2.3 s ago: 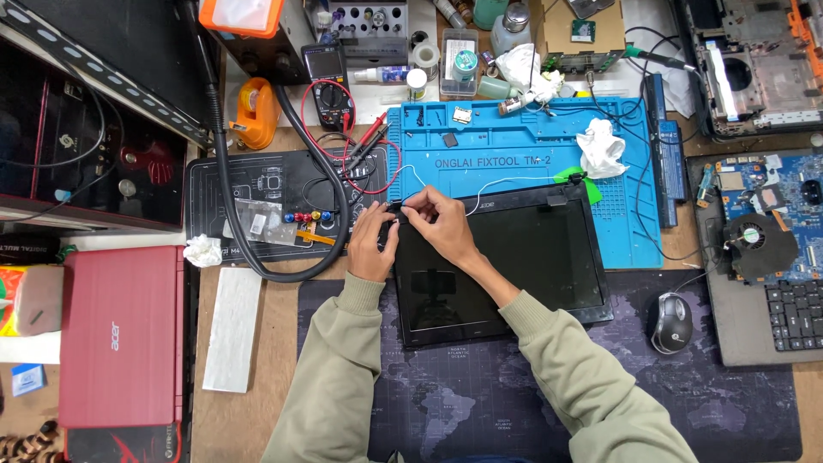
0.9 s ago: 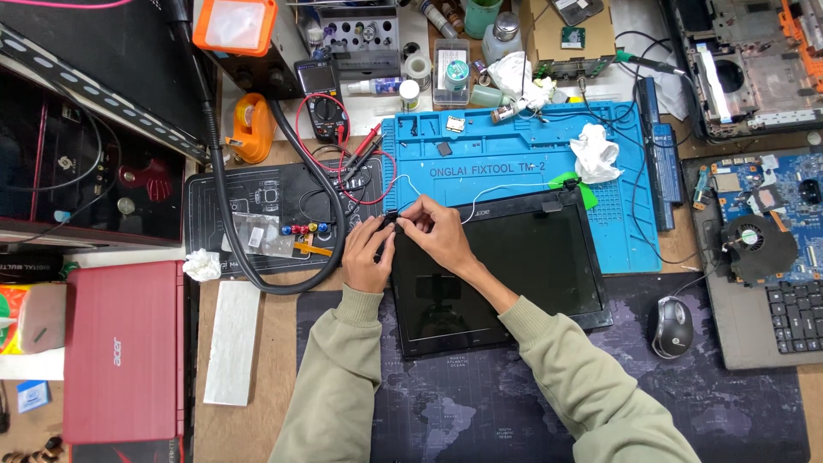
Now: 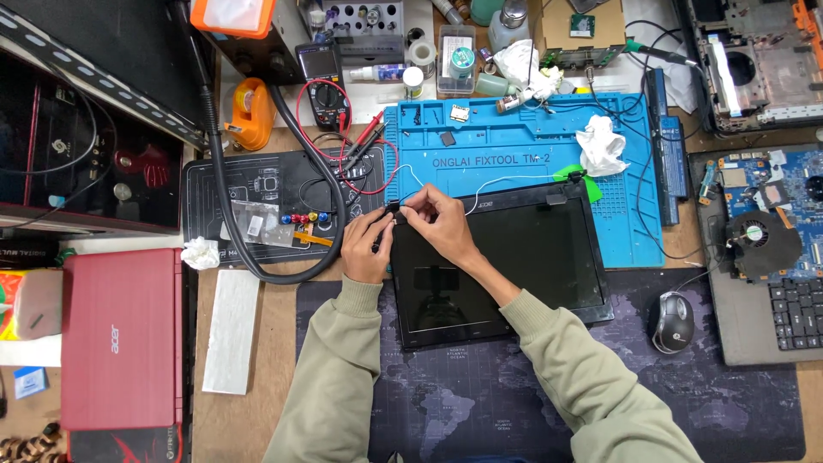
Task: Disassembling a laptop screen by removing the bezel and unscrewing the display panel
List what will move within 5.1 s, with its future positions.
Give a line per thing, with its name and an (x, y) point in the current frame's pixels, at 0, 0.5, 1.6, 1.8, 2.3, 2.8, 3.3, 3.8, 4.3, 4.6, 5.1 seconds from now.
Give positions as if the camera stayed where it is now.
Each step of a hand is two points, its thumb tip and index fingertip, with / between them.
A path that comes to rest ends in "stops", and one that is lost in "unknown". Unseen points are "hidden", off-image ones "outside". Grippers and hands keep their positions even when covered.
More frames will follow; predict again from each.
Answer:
black Acer laptop screen assembly: (499, 265) (498, 264) (501, 266) (501, 266) (504, 268) (507, 266) (507, 266) (507, 266) (501, 270) (497, 277) (507, 280)
left hand: (390, 222)/(391, 215) (387, 220)/(388, 215) (390, 223)/(392, 222) (389, 222)/(391, 222) (383, 211)/(387, 211) (451, 144)/(455, 142) (451, 138)/(457, 137) (430, 146)/(428, 145) (394, 201)/(404, 202) (388, 222)/(399, 222) (414, 220)/(418, 190)
right hand: (405, 211)/(408, 205) (402, 213)/(405, 206) (402, 215)/(402, 207) (404, 212)/(404, 204) (474, 211)/(476, 204) (500, 206)/(502, 199) (501, 204)/(504, 199) (502, 205)/(504, 199) (503, 209)/(506, 202) (503, 222)/(506, 213) (615, 197)/(622, 195)

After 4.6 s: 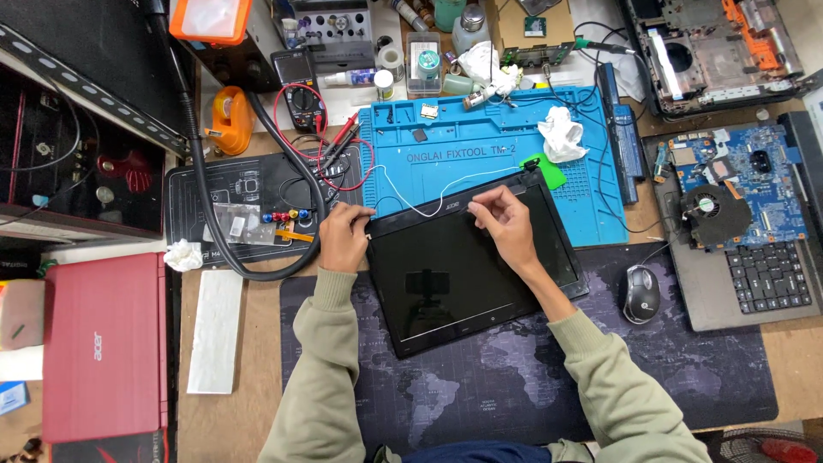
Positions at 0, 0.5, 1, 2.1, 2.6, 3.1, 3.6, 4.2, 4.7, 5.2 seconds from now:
left hand: (365, 216)/(375, 215) (389, 211)/(390, 181) (535, 210)/(535, 185) (531, 206)/(534, 176) stops
right hand: (472, 208)/(475, 199) (574, 179)/(581, 178) (550, 169)/(556, 165) (542, 173)/(544, 170) (550, 170)/(552, 165) (547, 170)/(551, 166) (547, 169)/(552, 165) (548, 169)/(552, 166) (533, 177)/(533, 175) (547, 169)/(553, 165)

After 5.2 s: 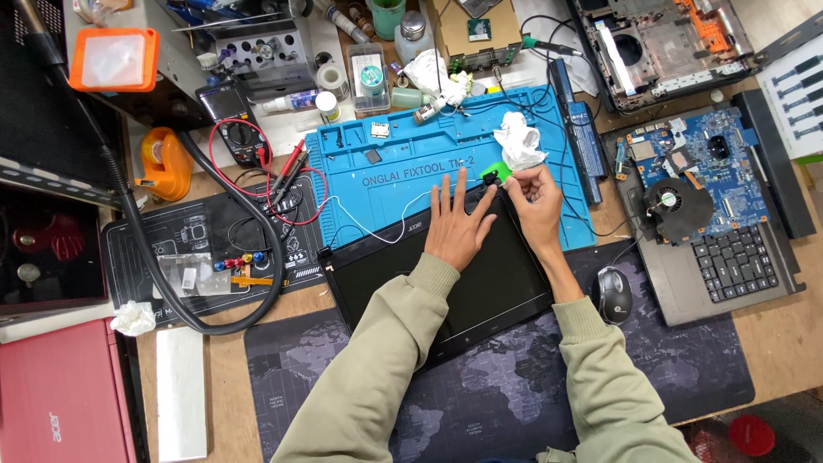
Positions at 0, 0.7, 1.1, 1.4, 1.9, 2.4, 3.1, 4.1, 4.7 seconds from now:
left hand: (496, 217)/(495, 186) (494, 213)/(492, 195) (493, 214)/(487, 211) (493, 216)/(487, 215) (482, 209)/(478, 209) (379, 158)/(382, 158) (383, 157)/(392, 155) (374, 172)/(380, 164) (338, 252)/(333, 243)
right hand: (509, 178)/(515, 174) (505, 187)/(510, 181) (499, 200)/(500, 189) (503, 194)/(503, 186) (509, 188)/(511, 180) (510, 188)/(512, 180) (510, 189)/(512, 180) (510, 187)/(512, 179) (533, 176)/(533, 174)

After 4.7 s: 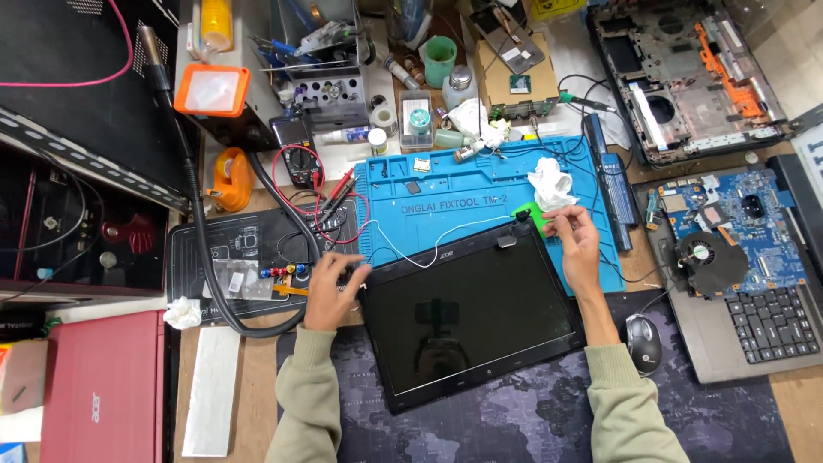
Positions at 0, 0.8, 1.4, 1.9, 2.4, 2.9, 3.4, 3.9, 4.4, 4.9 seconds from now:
black Acer laptop screen assembly: (467, 314) (466, 296) stops
left hand: (369, 270)/(365, 261) (367, 230)/(371, 225) (372, 235)/(370, 223) (373, 235)/(371, 223) (370, 234)/(371, 221) stops
right hand: (559, 215)/(559, 214) (563, 214)/(563, 212) (559, 194)/(562, 192) (451, 148)/(453, 145) (448, 139)/(448, 136) (447, 140)/(446, 136) (443, 141)/(444, 139) (445, 142)/(446, 140) (404, 131)/(397, 126) (321, 145)/(287, 123)

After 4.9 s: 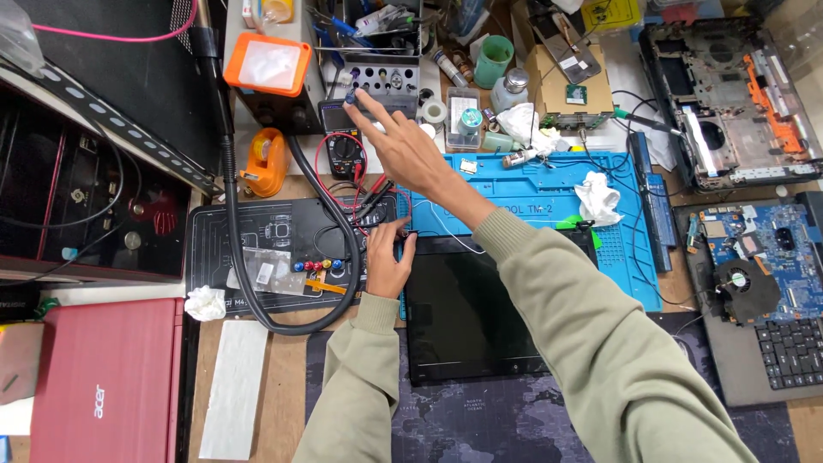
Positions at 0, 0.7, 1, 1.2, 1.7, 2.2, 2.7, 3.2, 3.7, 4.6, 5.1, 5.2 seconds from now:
dark precision screwdriver: (351, 99) (397, 134) (498, 246) (501, 249) (508, 274) (513, 280) (661, 259) (667, 221) (652, 216) (645, 217) stops
left hand: (414, 235)/(411, 220) (412, 236)/(410, 221) (413, 236)/(412, 221) (413, 237)/(411, 222) (412, 241)/(414, 228) (406, 240)/(411, 239) stops
right hand: (379, 138)/(348, 110) (422, 152)/(382, 149) (470, 231)/(468, 223) (502, 264)/(492, 282) (516, 285)/(499, 281) (513, 290)/(510, 275) (679, 254)/(730, 234) (669, 217)/(705, 207) (653, 210)/(685, 198) (642, 203)/(667, 206) (648, 201)/(675, 200) (647, 202)/(669, 196)

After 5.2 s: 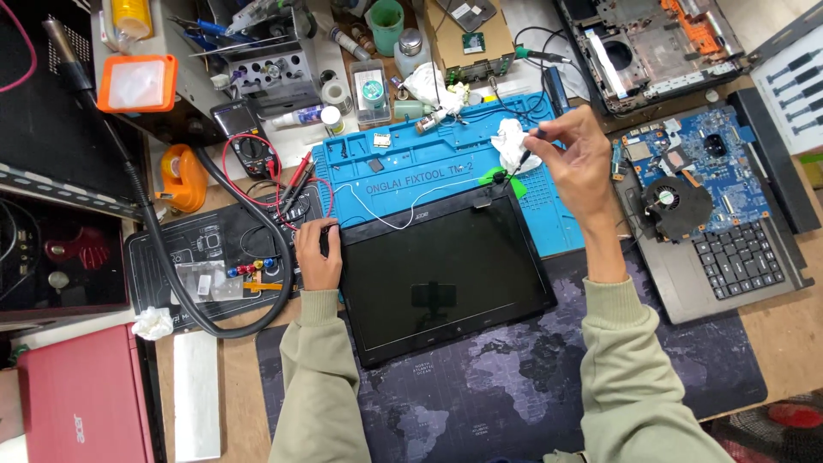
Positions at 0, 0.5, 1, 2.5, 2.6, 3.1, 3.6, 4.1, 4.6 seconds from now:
dark precision screwdriver: (527, 152) (531, 148) (532, 151) (533, 148) (533, 154) (533, 149) (528, 152) (547, 146) (459, 211)
left hand: (332, 227)/(337, 224) (333, 228)/(337, 223) (333, 227)/(337, 222) (333, 227)/(337, 222) (333, 227)/(337, 221) (333, 228)/(337, 222) (337, 228)/(336, 219) (339, 233)/(330, 221) (414, 265)/(404, 247)
right hand: (528, 137)/(544, 125) (531, 134)/(546, 123) (540, 131)/(559, 124) (531, 131)/(554, 118) (534, 133)/(560, 125) (540, 130)/(555, 121) (531, 137)/(555, 121) (564, 131)/(591, 112) (490, 181)/(515, 167)

